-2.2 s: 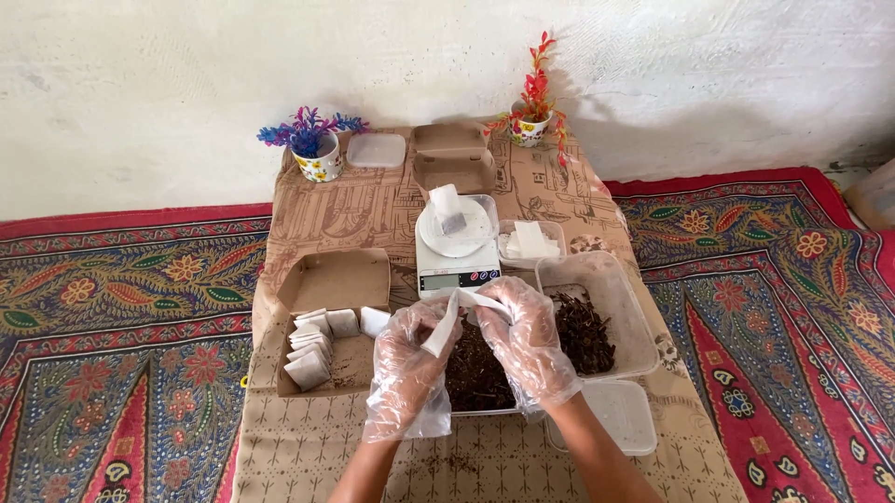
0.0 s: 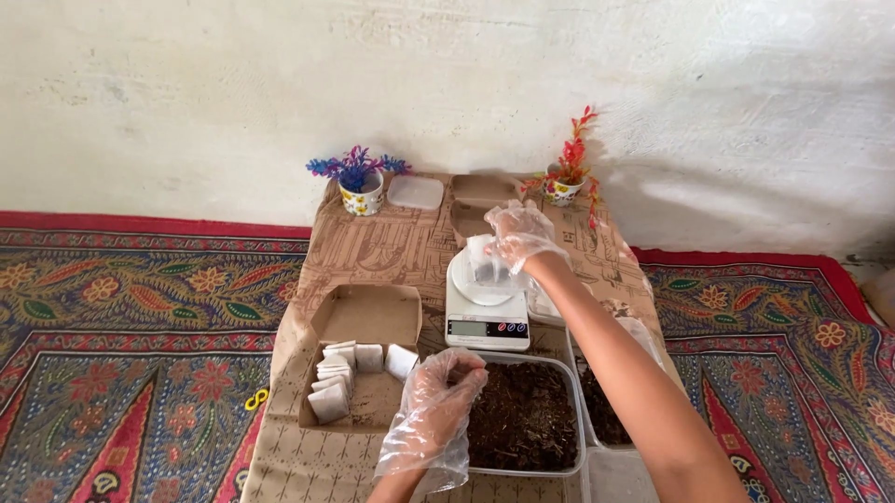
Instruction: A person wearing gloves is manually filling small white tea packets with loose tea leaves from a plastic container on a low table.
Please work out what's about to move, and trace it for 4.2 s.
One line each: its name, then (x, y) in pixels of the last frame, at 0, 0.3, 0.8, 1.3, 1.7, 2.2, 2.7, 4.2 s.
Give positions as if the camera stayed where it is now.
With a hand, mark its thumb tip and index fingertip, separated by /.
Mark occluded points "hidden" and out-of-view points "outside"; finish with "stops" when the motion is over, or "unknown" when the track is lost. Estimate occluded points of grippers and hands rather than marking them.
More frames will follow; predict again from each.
white filled tea packet: (482, 258) (480, 259) (488, 270) (521, 394) (525, 404) (528, 401) (529, 393) (521, 414)
left hand: (483, 374)/(486, 370) (481, 377)/(485, 372) (480, 364)/(469, 333) (513, 388)/(520, 398) (511, 384)/(518, 388) (518, 392)/(524, 389) (528, 401)/(524, 378) (513, 397)/(512, 386)
right hand: (488, 251)/(491, 225) (490, 244)/(486, 242) (492, 257)/(500, 266) (510, 385)/(522, 387) (538, 398)/(530, 396) (526, 385)/(524, 378) (528, 385)/(520, 385) (530, 395)/(521, 401)

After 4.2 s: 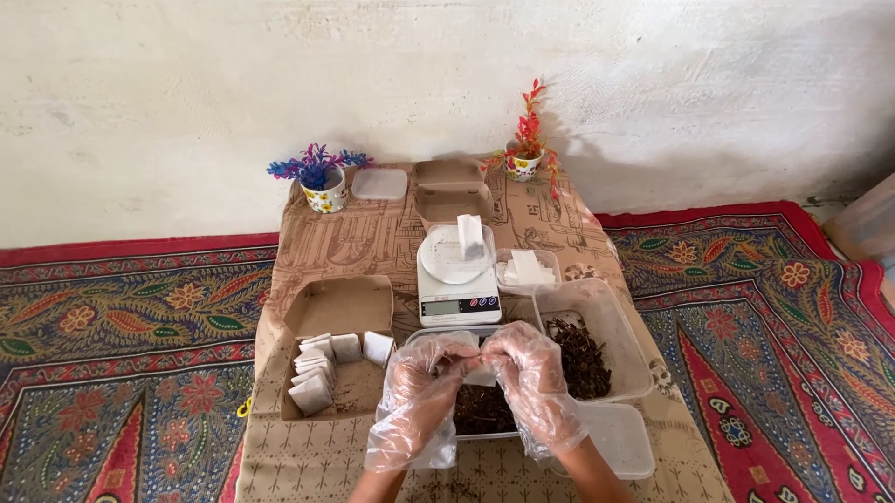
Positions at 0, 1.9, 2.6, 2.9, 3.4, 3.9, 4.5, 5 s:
white filled tea packet: (478, 369) (346, 355) stops
white empty tea packet: hidden hidden hidden hidden hidden (529, 251) (494, 316) (493, 319)
left hand: (478, 358)/(475, 348) (411, 387)/(404, 399) (428, 340)/(416, 334) (433, 336)/(438, 321) (446, 333)/(457, 363) (447, 332)/(457, 353) (491, 324)/(484, 317) (472, 283)/(469, 298)
right hand: (496, 356)/(487, 362) (362, 360)/(356, 319) (359, 344)/(364, 306) (457, 272)/(451, 276) (519, 254)/(528, 257) (530, 242)/(538, 236) (502, 293)/(509, 302) (501, 310)/(512, 322)

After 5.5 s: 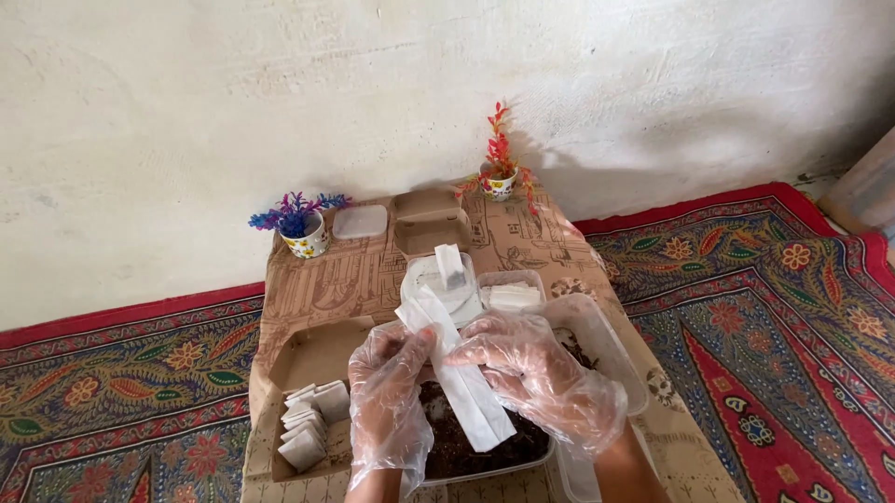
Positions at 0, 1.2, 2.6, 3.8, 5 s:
white empty tea packet: (456, 372) (447, 330) (467, 379) (463, 336) (460, 336)
left hand: (409, 340)/(401, 348) (448, 353)/(450, 318) (459, 358)/(448, 354) (464, 371)/(447, 351) (459, 364)/(444, 365)
right hand: (466, 364)/(447, 358) (461, 340)/(464, 347) (466, 356)/(470, 347) (472, 361)/(470, 359) (473, 350)/(468, 359)

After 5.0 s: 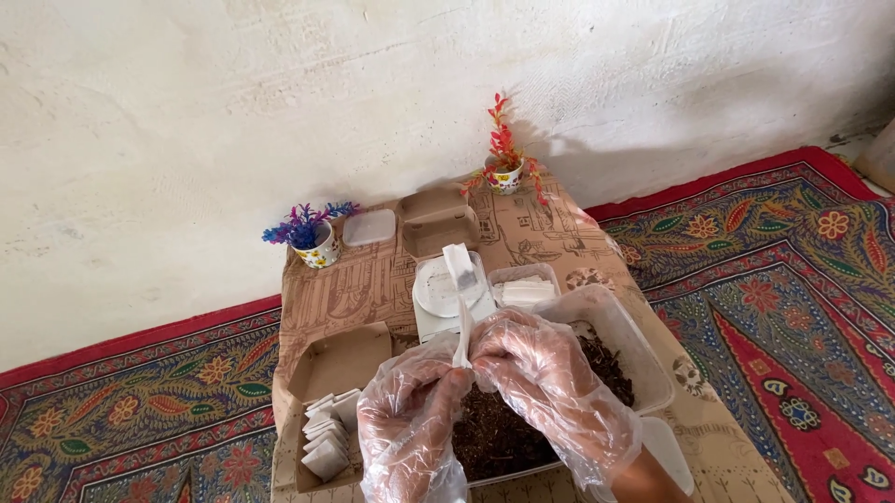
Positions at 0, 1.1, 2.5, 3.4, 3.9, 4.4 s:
white empty tea packet: (463, 342) hidden (472, 385) (471, 381) (472, 378) (479, 368)
left hand: (466, 370)/(451, 372) (457, 375)/(461, 371) (408, 415)/(455, 367) (411, 360)/(418, 383) (466, 369)/(458, 366) (476, 374)/(468, 359)
right hand: (474, 358)/(470, 367) (478, 366)/(458, 368) (480, 363)/(485, 366) (477, 366)/(481, 367) (478, 350)/(485, 358) (485, 359)/(494, 368)

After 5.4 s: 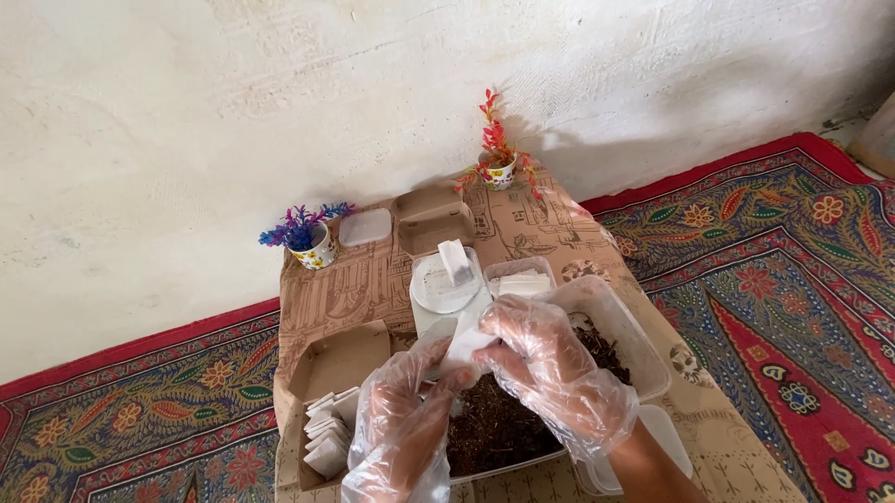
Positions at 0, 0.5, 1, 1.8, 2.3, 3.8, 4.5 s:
white empty tea packet: (467, 345) (472, 339) (471, 338) (457, 338) (460, 346) (400, 349) (397, 350)
left hand: (470, 371)/(465, 334) (460, 363)/(468, 366) (456, 356)/(455, 367) (462, 363)/(440, 323) (463, 363)/(449, 328) (425, 359)/(400, 335) (421, 359)/(400, 341)
right hand: (472, 348)/(490, 344) (486, 348)/(497, 320) (480, 364)/(493, 323) (471, 356)/(457, 334) (468, 362)/(479, 323) (463, 388)/(464, 394) (448, 401)/(454, 417)

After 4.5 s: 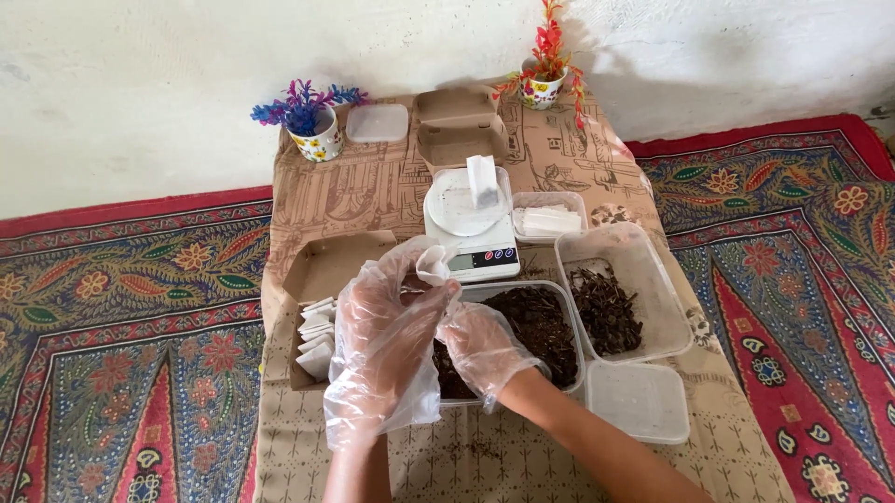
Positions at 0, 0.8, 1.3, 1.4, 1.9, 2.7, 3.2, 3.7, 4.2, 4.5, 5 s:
white empty tea packet: (432, 265) (431, 263) (434, 264) (432, 265) (431, 266) (435, 266) (439, 272) (472, 315) (477, 311) (480, 311) (485, 315)
pinch of dark tea leaves: hidden hidden hidden hidden hidden hidden (484, 318) (519, 295) (508, 301) (508, 303) (503, 310)
left hand: (459, 280)/(435, 257) (452, 278)/(430, 257) (460, 280)/(435, 256) (458, 279)/(433, 254) (457, 280)/(433, 259) (463, 281)/(441, 258) (458, 277)/(443, 263) (465, 332)/(476, 316) (479, 315)/(468, 308) (481, 305)/(474, 306) (491, 319)/(479, 315)
right hand: (449, 324)/(453, 340) (456, 346)/(460, 362) (483, 351)/(484, 318) (458, 350)/(454, 329) (429, 341)/(438, 321) (435, 342)/(436, 337) (494, 326)/(501, 321) (535, 284)/(511, 281) (493, 316)/(493, 295) (496, 312)/(502, 293) (499, 308)/(512, 298)

